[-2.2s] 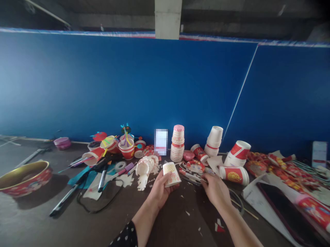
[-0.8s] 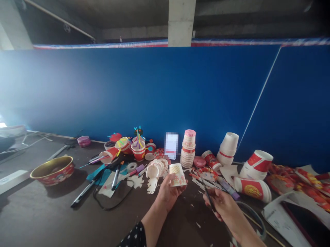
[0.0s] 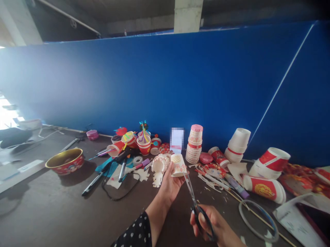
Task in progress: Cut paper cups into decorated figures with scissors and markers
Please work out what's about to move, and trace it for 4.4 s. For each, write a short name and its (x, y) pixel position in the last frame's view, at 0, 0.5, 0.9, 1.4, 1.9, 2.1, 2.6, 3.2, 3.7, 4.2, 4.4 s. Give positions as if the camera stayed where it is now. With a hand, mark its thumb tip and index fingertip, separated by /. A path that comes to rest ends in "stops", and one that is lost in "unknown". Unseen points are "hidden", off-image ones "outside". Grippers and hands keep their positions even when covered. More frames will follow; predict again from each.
small white patterned paper cup: (178, 165) (182, 167) (185, 169) (185, 169) (184, 169) (185, 170) (186, 170) (184, 169) (185, 169) (187, 171) (188, 172)
black-handled scissors: (195, 204) (197, 203) (198, 201) (198, 201) (198, 200) (198, 200) stops
left hand: (173, 163)/(180, 161) (178, 165)/(183, 165) (182, 169)/(186, 166) (182, 168)/(186, 166) (180, 168)/(185, 168) (182, 169)/(187, 167) (183, 170)/(187, 168) (183, 168)/(186, 166) (183, 169)/(179, 158) (187, 171)/(184, 159) (188, 172)/(185, 159)
right hand: (198, 214)/(193, 227) (197, 208)/(194, 222) (196, 205)/(194, 218) (196, 206)/(196, 219) (198, 204)/(196, 221) stops

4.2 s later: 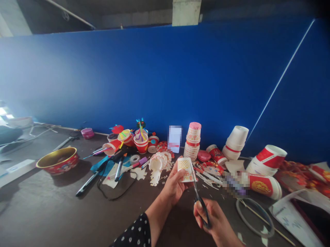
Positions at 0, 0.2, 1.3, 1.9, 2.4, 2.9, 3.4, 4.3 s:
left hand: (185, 169)/(182, 157) (186, 170)/(183, 157) (185, 170)/(183, 158) (188, 173)/(185, 158) (186, 171)/(183, 158) (186, 170)/(182, 157) (185, 170)/(182, 157) (180, 168)/(187, 165)
right hand: (195, 201)/(196, 218) (197, 201)/(196, 217) (194, 201)/(195, 217) (198, 197)/(194, 214) (198, 197)/(194, 213) (197, 198)/(194, 214) (196, 198)/(197, 216) (204, 196)/(200, 212)

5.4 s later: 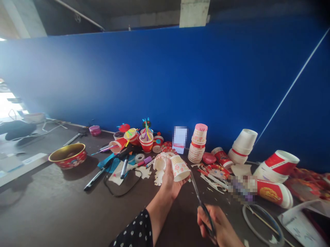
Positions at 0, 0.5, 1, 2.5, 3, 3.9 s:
small white patterned paper cup: (180, 169) (186, 170) (189, 172) (189, 172) (189, 172) (195, 178)
left hand: (169, 158)/(181, 160) (177, 161)/(186, 163) (180, 163)/(186, 163) (180, 162)/(187, 164) (181, 163)/(187, 164) (190, 167)/(192, 167)
right hand: (197, 205)/(200, 226) (191, 218)/(206, 228) (192, 217)/(205, 226) (190, 212)/(206, 227) (189, 213)/(204, 227) (192, 207)/(203, 225)

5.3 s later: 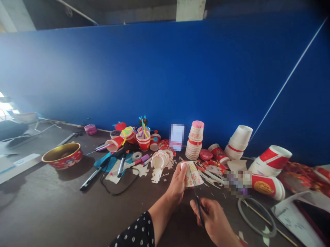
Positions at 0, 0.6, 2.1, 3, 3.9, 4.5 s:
small white patterned paper cup: (192, 174) (192, 174) (193, 174) (192, 174) (184, 168) (195, 176)
black-handled scissors: (197, 199) (197, 199) (197, 196) (197, 196) (194, 199) (216, 189)
left hand: (186, 164)/(190, 164) (186, 164)/(190, 164) (187, 163)/(190, 163) (186, 163)/(189, 164) (177, 159)/(183, 159) (187, 167)/(197, 164)
right hand: (190, 201)/(200, 220) (190, 200)/(199, 220) (190, 199)/(199, 217) (190, 200)/(198, 215) (191, 212)/(202, 219) (203, 190)/(205, 188)

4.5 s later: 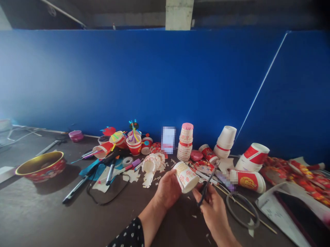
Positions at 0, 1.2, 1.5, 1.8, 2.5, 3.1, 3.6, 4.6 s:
small white patterned paper cup: (186, 177) (189, 181) (180, 168) (176, 165) (175, 165) (175, 164) (177, 167) (181, 169)
black-handled scissors: (206, 188) (211, 184) (195, 189) (193, 189) (193, 189) (193, 189) (194, 188) (196, 187)
left hand: (177, 169)/(188, 166) (187, 174)/(189, 174) (178, 166)/(177, 163) (173, 165)/(173, 161) (173, 165)/(171, 160) (173, 164)/(172, 161) (177, 166)/(174, 162) (182, 169)/(178, 165)
right hand: (194, 191)/(196, 188) (205, 186)/(206, 181) (191, 197)/(201, 207) (190, 199)/(200, 210) (191, 196)/(199, 210) (191, 196)/(199, 210) (191, 195)/(200, 208) (192, 191)/(199, 203)

